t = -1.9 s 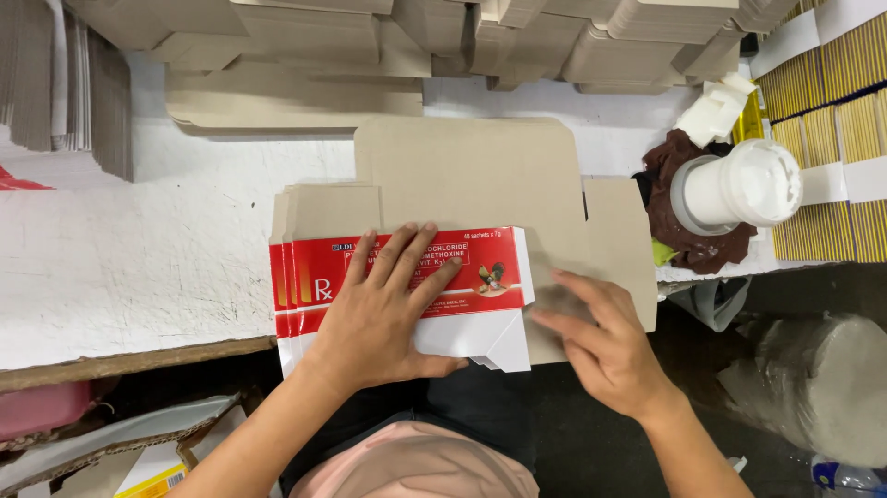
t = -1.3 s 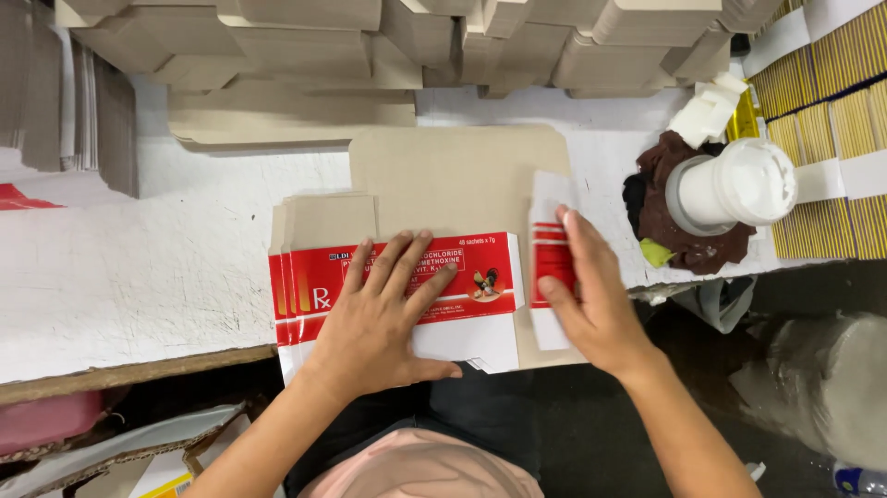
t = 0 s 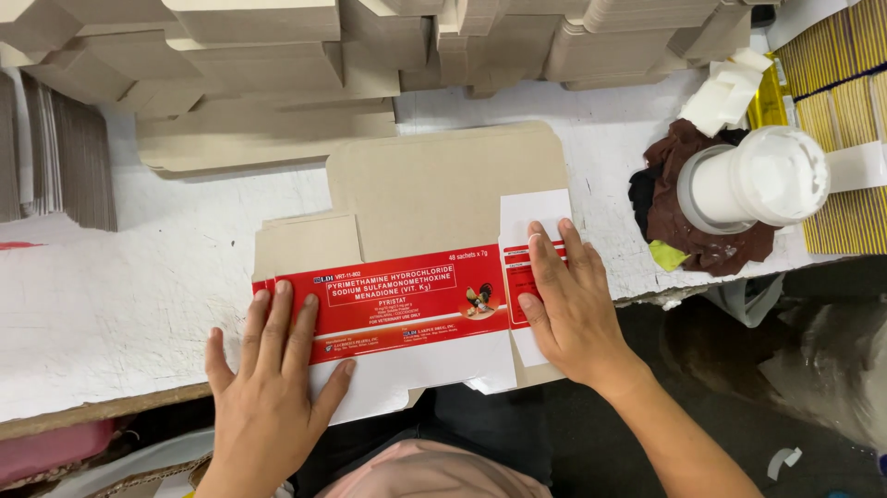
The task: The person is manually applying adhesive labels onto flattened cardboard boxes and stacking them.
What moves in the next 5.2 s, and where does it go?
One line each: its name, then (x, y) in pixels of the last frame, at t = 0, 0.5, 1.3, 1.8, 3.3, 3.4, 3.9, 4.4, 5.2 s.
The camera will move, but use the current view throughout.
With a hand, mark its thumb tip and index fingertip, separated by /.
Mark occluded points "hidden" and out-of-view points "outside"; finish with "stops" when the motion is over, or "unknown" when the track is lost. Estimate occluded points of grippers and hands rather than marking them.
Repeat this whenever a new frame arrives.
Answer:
red and white printed flat carton: (423, 270) (430, 283) (431, 275) (431, 276) (370, 316) (370, 315) (387, 302) (391, 310) (375, 320)
red and white printed flat carton: hidden outside outside outside outside outside outside outside (502, 135)
left hand: (347, 366)/(305, 300) (516, 304)/(495, 247) (77, 418)/(10, 414) (426, 362)/(403, 306) (524, 360)/(513, 292) (522, 360)/(510, 291) (520, 353)/(505, 287) (516, 358)/(501, 289) (510, 356)/(505, 306)
right hand: (523, 297)/(537, 235) (522, 298)/(540, 230) (522, 294)/(541, 227) (527, 295)/(547, 232) outside outside (523, 35)/outside (590, 64)/outside (564, 280)/(543, 240)

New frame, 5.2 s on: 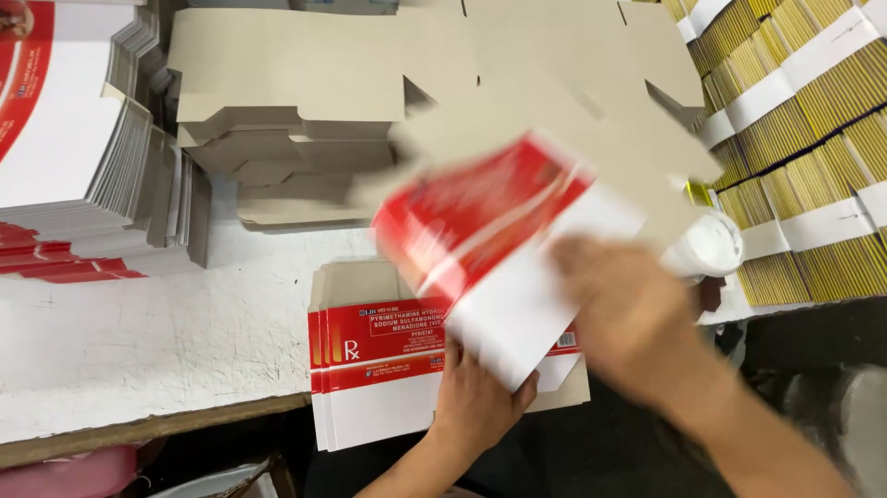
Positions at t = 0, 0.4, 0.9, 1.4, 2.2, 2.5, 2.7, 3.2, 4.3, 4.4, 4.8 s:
red and white printed flat carton: (423, 339) (339, 302) (339, 302) (339, 302) hidden hidden hidden hidden hidden hidden hidden
red and white printed flat carton: (527, 194) (459, 314) (460, 309) (425, 326) (462, 301) (464, 302) (464, 302) (462, 306) (472, 306) stops
left hand: (526, 382)/(520, 336) (500, 417)/(493, 385) (514, 381)/(506, 361) (291, 483)/(284, 470) (401, 401)/(379, 345) (400, 402)/(365, 342) (398, 401)/(366, 342) (428, 389)/(396, 326) (486, 414)/(465, 303) stops
right hand: (577, 286)/(562, 256) (524, 316)/(536, 253) (541, 317)/(572, 268) (537, 317)/(570, 268) (517, 340)/(568, 268) (515, 344)/(568, 269) (515, 345)/(567, 271) (512, 349)/(563, 274) (664, 266)/(699, 242) (660, 266)/(695, 241) (675, 267)/(701, 240)

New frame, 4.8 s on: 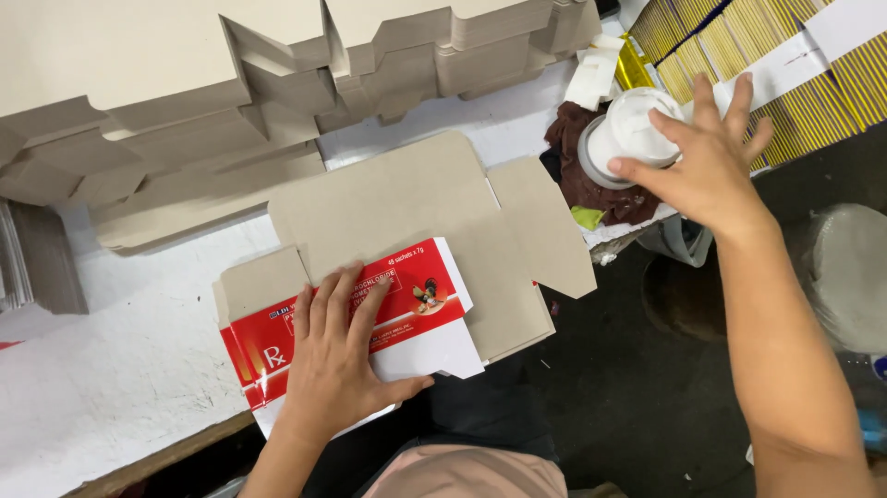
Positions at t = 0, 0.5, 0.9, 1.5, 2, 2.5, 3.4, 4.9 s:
red and white printed flat carton: (399, 271) (389, 268) (386, 270) (385, 268) (378, 270) (367, 281) (374, 278) (364, 310)
left hand: (431, 383)/(379, 281) (428, 379)/(390, 284) (425, 380)/(389, 286) (428, 377)/(388, 285) (425, 385)/(390, 285) (361, 356)/(336, 291) (314, 380)/(258, 331) (490, 339)/(468, 285)
right hand: (615, 175)/(643, 136) (559, 243)/(541, 225) (466, 264)/(446, 249) (495, 309)/(466, 296) (547, 272)/(560, 200) (477, 277)/(478, 218) (467, 281)/(474, 216) (155, 91)/outside

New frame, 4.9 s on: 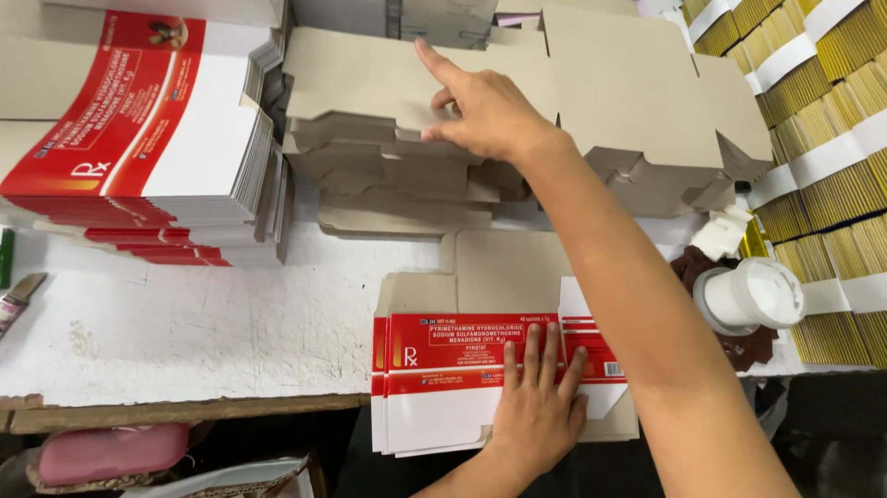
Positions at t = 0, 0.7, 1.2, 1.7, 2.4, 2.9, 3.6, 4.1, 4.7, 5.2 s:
red and white printed flat carton: (502, 339) (498, 337) (497, 339) (499, 335) (412, 295) (412, 295) hidden hidden hidden hidden
red and white printed flat carton: (534, 86) (606, 92) (633, 126) (744, 75) (517, 344) (502, 332) (507, 325) (509, 319) (515, 317) (519, 321)
left hand: (583, 404)/(576, 351) (579, 398)/(571, 345) (575, 397)/(568, 342) (574, 396)/(568, 342) (576, 394)/(574, 347) (560, 402)/(558, 367) (423, 400)/(414, 374) (430, 409)/(397, 349) (481, 390)/(450, 320) (526, 423)/(516, 320)
right hand: (427, 137)/(422, 34) (552, 183)/(572, 89) (665, 180)/(670, 116) (787, 140)/(784, 99) (561, 372)/(564, 320) (561, 357)/(579, 305) (569, 351)/(607, 295) (558, 355)/(609, 291) (557, 358)/(607, 294) (682, 310)/(758, 270)

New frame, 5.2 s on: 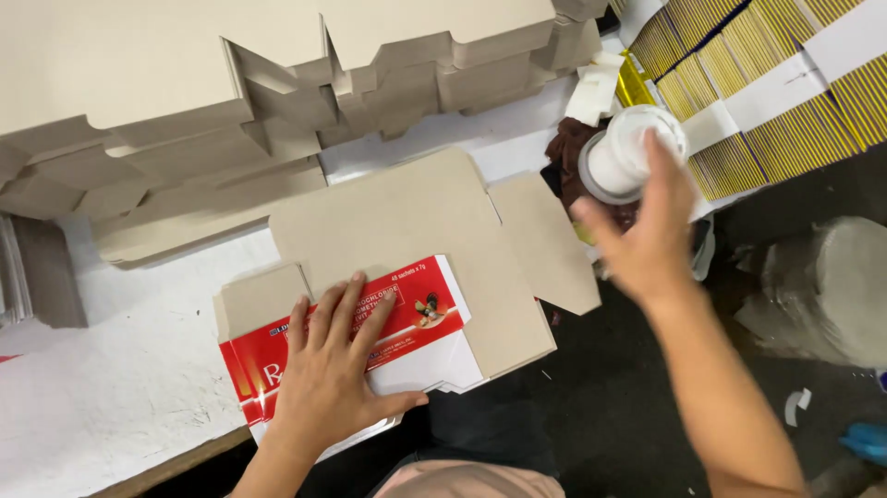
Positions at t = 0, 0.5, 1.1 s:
right hand: (574, 215)/(646, 139) (610, 181)/(645, 146) (686, 172)/(677, 163)

